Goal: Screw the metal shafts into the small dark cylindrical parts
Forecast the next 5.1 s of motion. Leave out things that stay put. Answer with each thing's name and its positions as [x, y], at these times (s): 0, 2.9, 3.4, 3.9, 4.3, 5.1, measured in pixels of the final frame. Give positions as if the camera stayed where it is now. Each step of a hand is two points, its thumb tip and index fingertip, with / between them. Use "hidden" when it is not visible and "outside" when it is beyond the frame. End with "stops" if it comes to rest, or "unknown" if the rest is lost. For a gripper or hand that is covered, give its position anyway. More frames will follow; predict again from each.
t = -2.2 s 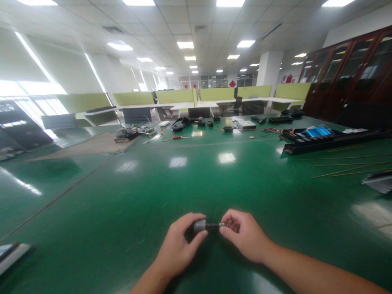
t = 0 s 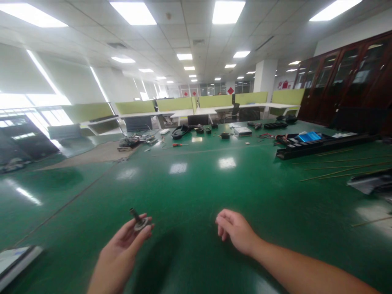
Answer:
dark cylindrical part with metal shaft: hidden hidden hidden hidden [194, 226] [203, 231]
right hand: [216, 217]/[218, 226] [211, 254]/[208, 254] [211, 255]/[208, 254] [213, 237]/[211, 245] [221, 232]/[218, 213] [223, 241]/[215, 228]

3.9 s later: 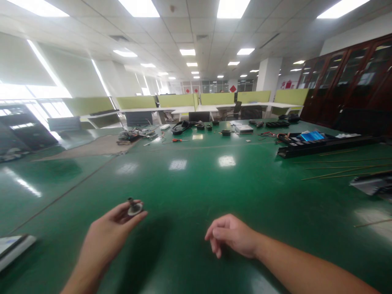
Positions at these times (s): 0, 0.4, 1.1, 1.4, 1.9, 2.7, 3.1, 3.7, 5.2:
dark cylindrical part with metal shaft: hidden [191, 221] [199, 226] [204, 230] [204, 227] [204, 227] [204, 228] [204, 228] [201, 224]
right hand: [210, 233]/[207, 240] [218, 228]/[216, 209] [220, 237]/[212, 224] [217, 236]/[211, 216] [217, 235]/[211, 223] [214, 232]/[210, 229] [214, 231]/[210, 229] [213, 232]/[212, 231] [214, 227]/[215, 227]

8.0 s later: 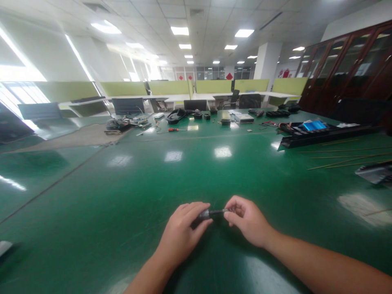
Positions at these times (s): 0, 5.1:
left hand: [207, 220]/[210, 208] [153, 229]/[150, 216]
right hand: [225, 214]/[227, 213] [221, 240]/[214, 230]

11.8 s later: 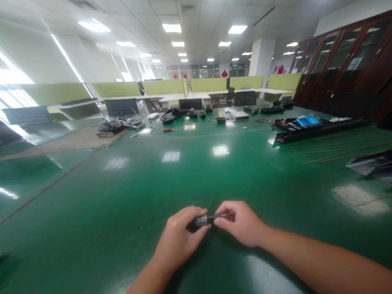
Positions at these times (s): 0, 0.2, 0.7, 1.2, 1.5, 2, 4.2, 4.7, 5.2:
right hand: [216, 223]/[216, 221] [217, 222]/[216, 221] [218, 221]/[217, 220] [218, 220]/[218, 218] [218, 219]/[218, 217] [218, 218]/[218, 217] [220, 201]/[228, 227] [218, 203]/[224, 225] [206, 261]/[210, 247]

